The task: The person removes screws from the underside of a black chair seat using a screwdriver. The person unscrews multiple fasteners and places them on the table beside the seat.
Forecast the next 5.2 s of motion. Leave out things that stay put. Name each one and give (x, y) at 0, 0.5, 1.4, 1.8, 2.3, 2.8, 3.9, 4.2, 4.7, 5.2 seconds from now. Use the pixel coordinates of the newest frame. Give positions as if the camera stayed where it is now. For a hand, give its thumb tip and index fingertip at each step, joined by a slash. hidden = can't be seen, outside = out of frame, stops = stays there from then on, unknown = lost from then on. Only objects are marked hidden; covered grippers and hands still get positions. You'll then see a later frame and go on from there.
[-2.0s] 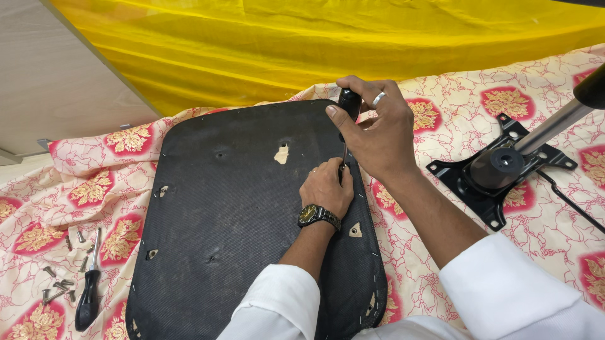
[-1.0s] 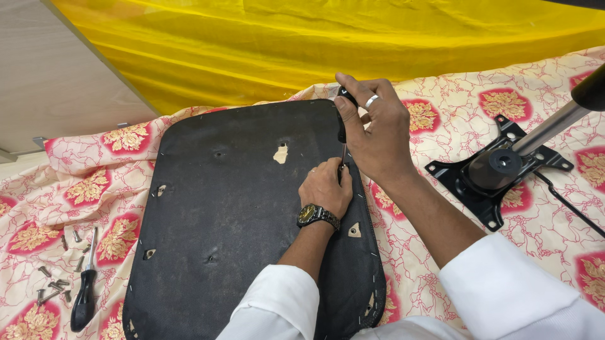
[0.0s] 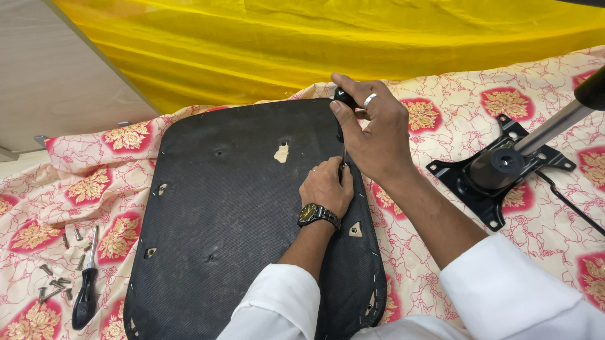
right hand: (334, 103)/(335, 76) (334, 105)/(337, 78) (332, 100)/(333, 77) (334, 95)/(334, 70) (339, 97)/(345, 67) (338, 107)/(335, 78) (344, 97)/(349, 69) (342, 101)/(349, 78) (340, 99)/(346, 75) (336, 102)/(342, 77)

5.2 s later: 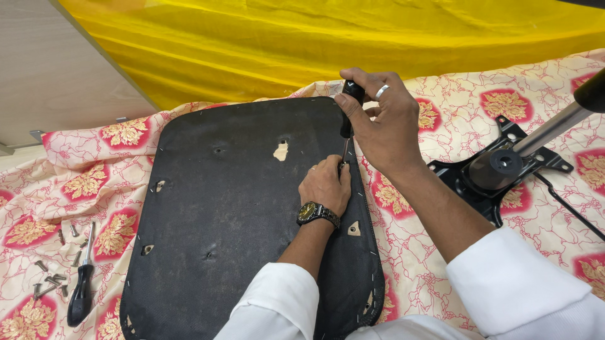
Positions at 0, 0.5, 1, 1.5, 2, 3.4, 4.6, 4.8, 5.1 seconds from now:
black-handled screwdriver: (348, 122) (349, 125) (350, 122) (351, 122) (352, 119) (364, 121) (355, 119) stops
left hand: (347, 167)/(339, 165) (346, 166)/(340, 164) (348, 167)/(340, 160) (348, 169)/(342, 162) (346, 167)/(342, 160) (342, 172)/(350, 154) (352, 168)/(351, 156) (350, 168)/(348, 153) (354, 173)/(352, 157)
right hand: (338, 97)/(344, 73) (339, 101)/(347, 77) (342, 100)/(352, 73) (342, 99)/(354, 75) (349, 96)/(355, 71) (365, 103)/(367, 89) (354, 102)/(357, 74) (357, 98)/(358, 68) (350, 100)/(353, 73)

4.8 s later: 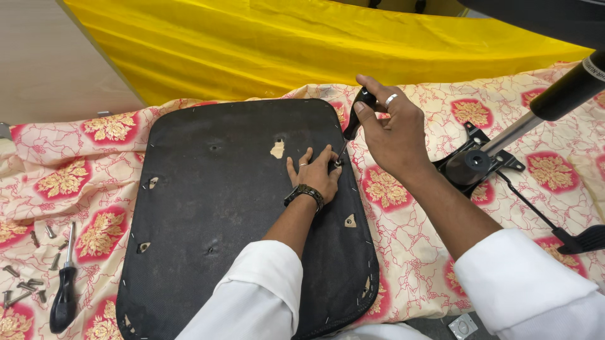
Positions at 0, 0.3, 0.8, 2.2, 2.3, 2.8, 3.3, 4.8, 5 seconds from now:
black-handled screwdriver: (354, 125) (357, 124) (355, 123) (343, 124) (341, 124) (345, 120) (345, 120) (349, 120) (350, 116)
small metal screw: (338, 162) (347, 163) (351, 162) (343, 158) stops
right hand: (356, 105)/(358, 77) (350, 107)/(353, 82) (357, 108)/(355, 76) (336, 107)/(338, 79) (331, 113)/(334, 84) (340, 99)/(340, 75) (340, 99)/(342, 75) (342, 99)/(348, 77) (350, 92)/(350, 67)

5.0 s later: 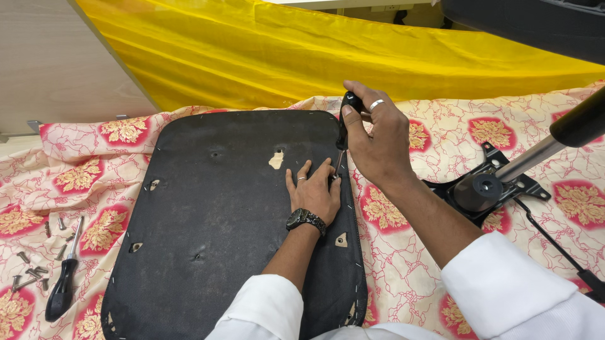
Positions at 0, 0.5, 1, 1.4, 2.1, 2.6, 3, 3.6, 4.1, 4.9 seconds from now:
right hand: (344, 107)/(345, 82) (334, 113)/(341, 90) (346, 106)/(350, 79) (341, 108)/(344, 81) (344, 108)/(346, 82) (339, 115)/(347, 92) (329, 118)/(340, 92) (340, 110)/(344, 80) (328, 114)/(336, 92) (333, 108)/(337, 85)

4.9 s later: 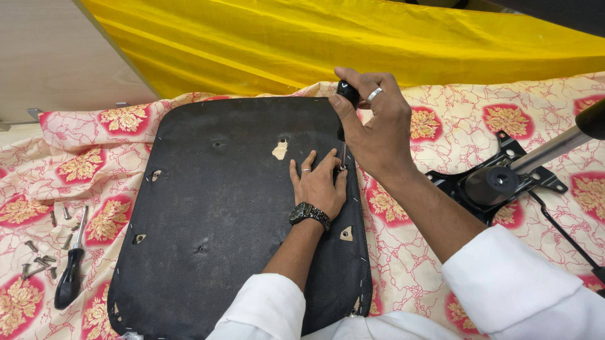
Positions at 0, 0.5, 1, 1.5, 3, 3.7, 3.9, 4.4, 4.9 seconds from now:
black-handled screwdriver: (343, 123) (344, 122) (347, 124) (348, 121) (369, 113) (351, 194) (354, 192) (354, 189) (327, 196)
small metal screw: (342, 168) (341, 169) (341, 168) (341, 169) (338, 167) (322, 155) (331, 163) (260, 170) (218, 228)
left hand: (343, 174)/(340, 165) (344, 174)/(341, 164) (343, 174)/(341, 165) (344, 173)/(341, 166) (338, 163)/(335, 160) (323, 155)/(323, 159) (331, 165)/(330, 166) (262, 174)/(263, 169) (218, 228)/(215, 230)
right hand: (337, 96)/(341, 70) (340, 90)/(340, 70) (337, 96)/(345, 74) (348, 86)/(351, 62) (383, 68)/(391, 37) (338, 203)/(344, 177) (337, 201)/(344, 175) (335, 195)/(346, 173) (314, 207)/(326, 178)

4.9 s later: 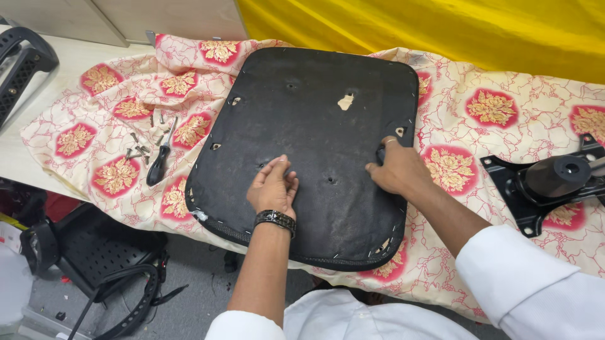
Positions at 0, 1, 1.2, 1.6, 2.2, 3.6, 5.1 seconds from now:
black-handled screwdriver: (383, 161) (318, 180) (316, 178) (325, 161) (391, 142) (418, 128) (449, 170)
small metal screw: (285, 158) (139, 138) hidden hidden hidden hidden hidden
left hand: (284, 157)/(281, 159) (161, 145)/(158, 147) (173, 142)/(172, 141) (291, 133)/(291, 133) (370, 158)/(375, 175) (407, 167)/(414, 175) (409, 172)/(408, 138)
right hand: (369, 167)/(386, 144) (298, 148)/(306, 141) (297, 147)/(305, 140) (326, 128)/(341, 126) (388, 133)/(398, 131) (408, 150)/(404, 151) (452, 148)/(453, 150)

